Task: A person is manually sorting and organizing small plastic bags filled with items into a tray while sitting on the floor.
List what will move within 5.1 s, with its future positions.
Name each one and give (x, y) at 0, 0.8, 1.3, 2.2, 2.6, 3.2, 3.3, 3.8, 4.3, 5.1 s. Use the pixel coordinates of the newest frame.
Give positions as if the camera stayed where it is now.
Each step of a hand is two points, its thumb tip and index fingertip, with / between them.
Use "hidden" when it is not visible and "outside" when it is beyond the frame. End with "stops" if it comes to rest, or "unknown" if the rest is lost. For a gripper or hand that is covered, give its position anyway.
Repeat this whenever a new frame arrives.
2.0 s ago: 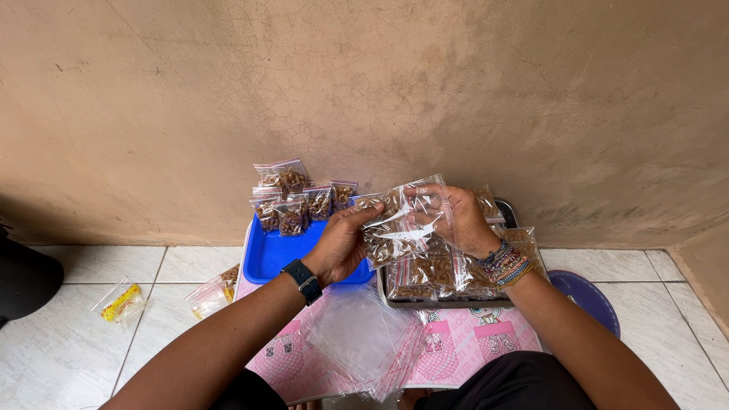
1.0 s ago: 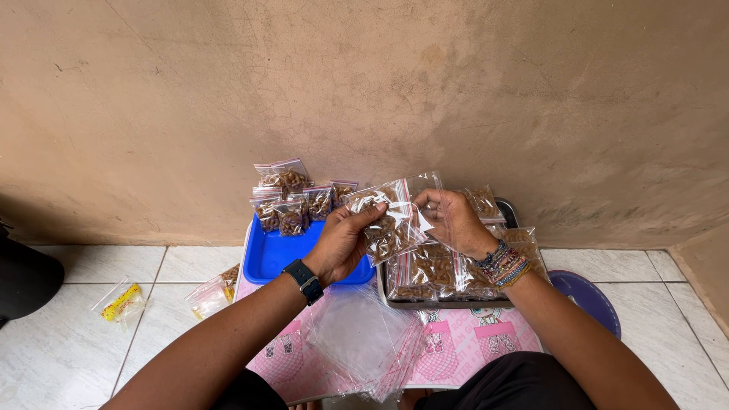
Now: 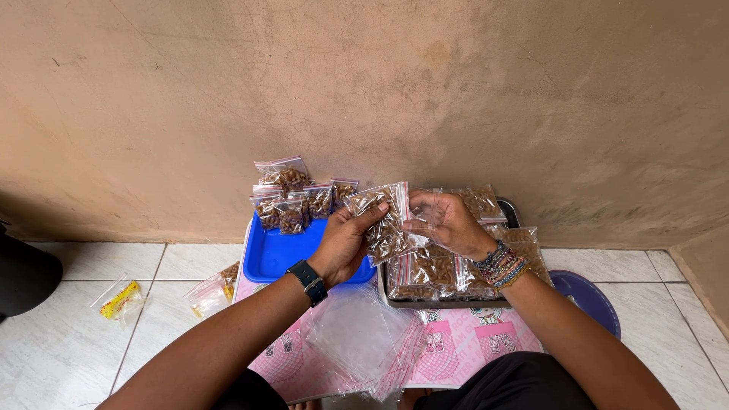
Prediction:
clear bag filled with snack packets: (387, 221) (413, 225) (411, 223) (405, 217) (399, 209) (398, 214) (398, 215) (395, 213) (410, 213) (399, 208)
left hand: (385, 209)/(384, 208) (396, 227)/(391, 222) (396, 226)/(394, 218) (393, 222)/(391, 222) (394, 217)/(394, 213) (394, 220)/(391, 214) (392, 217)/(391, 212) (383, 209)/(380, 201) (387, 219)/(391, 213) (380, 203)/(380, 197)
right hand: (407, 225)/(405, 217) (425, 226)/(417, 220) (413, 221)/(419, 218) (460, 181)/(418, 198) (419, 210)/(421, 204) (419, 215)/(427, 211) (417, 216)/(426, 213) (419, 204)/(423, 204) (429, 190)/(433, 190) (424, 187)/(424, 175)

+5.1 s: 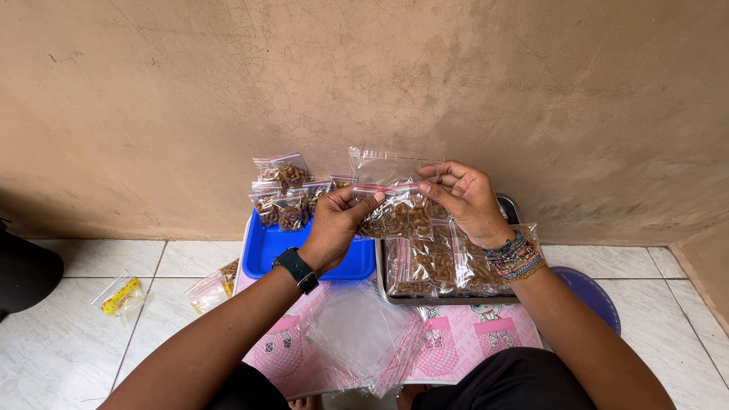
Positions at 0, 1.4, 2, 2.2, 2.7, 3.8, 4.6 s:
left hand: (377, 200)/(377, 195) (360, 180)/(366, 180) (361, 177)/(362, 176) (362, 179)/(365, 179) (375, 189)/(378, 191) (354, 175)/(355, 174) (365, 198)/(363, 184)
right hand: (421, 184)/(421, 172) (428, 176)/(431, 161) (425, 178)/(425, 159) (428, 178)/(427, 169) (410, 219)/(406, 194) (422, 186)/(437, 174) (425, 195)/(424, 183)

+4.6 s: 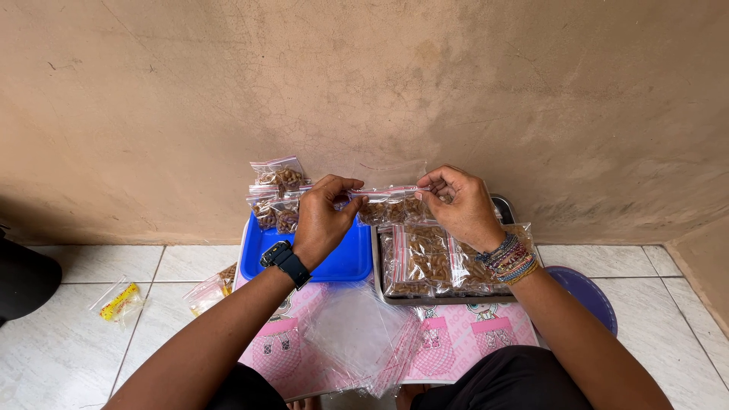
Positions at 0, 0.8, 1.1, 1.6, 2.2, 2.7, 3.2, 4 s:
clear bag filled with snack packets: (391, 205) (389, 212) (389, 210) (401, 223) (390, 214) (390, 211) (383, 207) (389, 212)
left hand: (363, 199)/(360, 185) (358, 203)/(357, 198) (361, 204)/(353, 203) (370, 201)/(364, 206) (390, 236)/(390, 228) (396, 235)/(393, 226) (395, 233)/(387, 220) (391, 218)/(389, 228)
right hand: (422, 195)/(421, 184) (421, 200)/(418, 193) (417, 201)/(419, 197) (419, 186)/(429, 185) (398, 205)/(406, 204) (395, 214)/(403, 214) (392, 210)/(395, 212) (399, 203)/(397, 202)

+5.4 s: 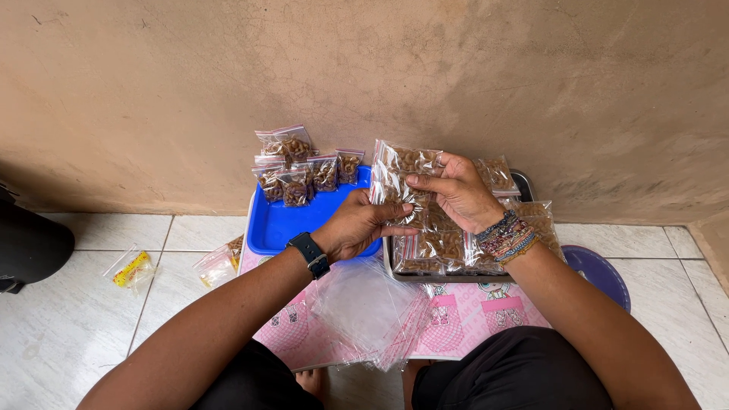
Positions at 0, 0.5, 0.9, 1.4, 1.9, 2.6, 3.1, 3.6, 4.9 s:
clear bag filled with snack packets: (404, 182) (411, 186) (476, 155) (466, 163) (431, 177) stops
clear plastic outer bag: hidden hidden (364, 309) (364, 309) (364, 309) (365, 309) (356, 209) (366, 191) (376, 203)
left hand: (407, 209)/(407, 198) (406, 213)/(410, 203) (414, 214)/(421, 213) (392, 258)/(392, 250) (368, 302)/(364, 283) (373, 293)/(372, 288) (349, 190)/(356, 204) (350, 191)/(350, 197) (301, 191)/(295, 184)
right hand: (409, 174)/(410, 160) (410, 176)/(411, 165) (470, 149)/(478, 134) (468, 160)/(456, 137) (430, 168)/(423, 172) (422, 167)/(401, 144) (390, 183)/(369, 166) (402, 165)/(403, 161) (410, 185)/(413, 170)

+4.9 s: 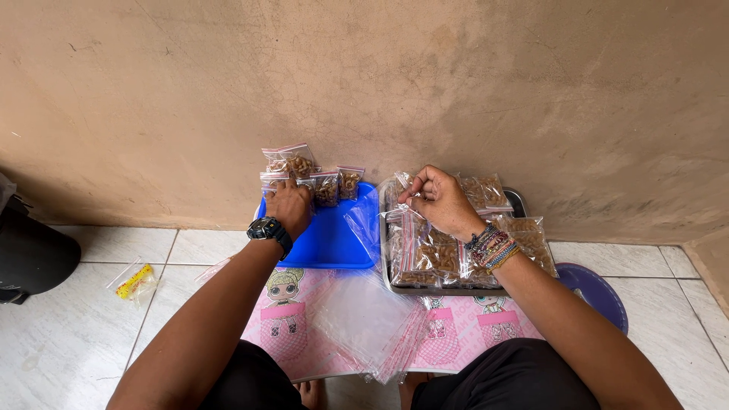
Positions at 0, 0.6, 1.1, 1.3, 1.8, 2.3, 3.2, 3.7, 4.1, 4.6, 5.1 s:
clear plastic outer bag: (378, 216) (377, 224) (368, 232) (369, 229) (370, 227) (372, 213) (367, 225) (368, 222) (389, 171) (393, 178) (395, 178)
small zip packet of brown snacks: (301, 191) (379, 190) (389, 189) (392, 189) (401, 178) (421, 176) (403, 201) (391, 222) (387, 189) (381, 195) (380, 196)
left hand: (307, 205)/(301, 199) (374, 187)/(369, 181) (384, 219)/(374, 197) (377, 213)/(373, 215) (372, 208)/(373, 208) (379, 213)/(373, 206) (374, 193)/(376, 190) (375, 187)/(377, 183) (365, 187)/(357, 178) (384, 212)/(378, 196) (385, 217)/(379, 199)
right hand: (411, 201)/(414, 186) (399, 197)/(395, 204) (396, 201)/(397, 197) (401, 200)/(402, 189) (409, 194)/(411, 188) (411, 189)/(419, 170) (402, 218)/(405, 203) (393, 234)/(399, 227) (400, 192)/(403, 192) (398, 187)/(394, 195) (390, 201)/(393, 203)

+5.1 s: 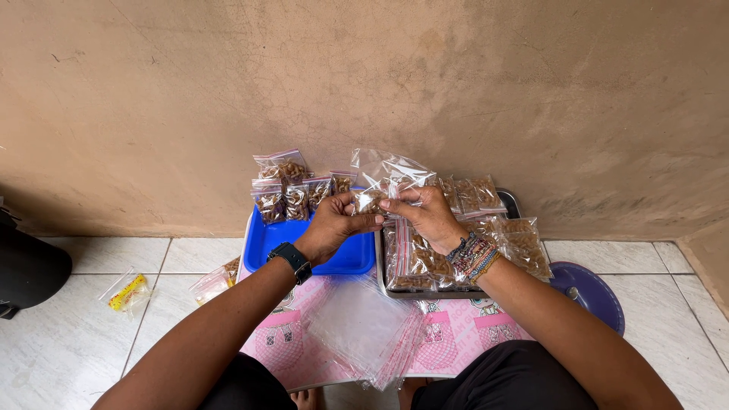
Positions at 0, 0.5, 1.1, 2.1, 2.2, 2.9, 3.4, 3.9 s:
clear plastic outer bag: (388, 182) (386, 185) (378, 189) (376, 185) (375, 189) (394, 191) (391, 193) (392, 199)
small zip packet of brown snacks: (374, 200) (372, 204) (367, 205) (367, 208) (368, 209) (388, 208) (387, 210) (384, 219)
small zip packet of brown snacks: (296, 202) (296, 202) (296, 202) (296, 202) (296, 202) (296, 195) (302, 202) (336, 184)
left hand: (379, 221)/(373, 203) (375, 208)/(371, 204) (364, 191)/(367, 193) (366, 199)/(365, 194) (365, 196)/(364, 196) (298, 208)/(293, 198) (308, 226)/(305, 218) (341, 194)/(336, 183)
right hand: (384, 205)/(387, 207) (382, 202)/(386, 208) (386, 201)/(390, 204) (388, 201)/(388, 185) (390, 201)/(389, 186) (400, 202)/(395, 189) (399, 202)/(394, 191) (399, 202)/(390, 195)

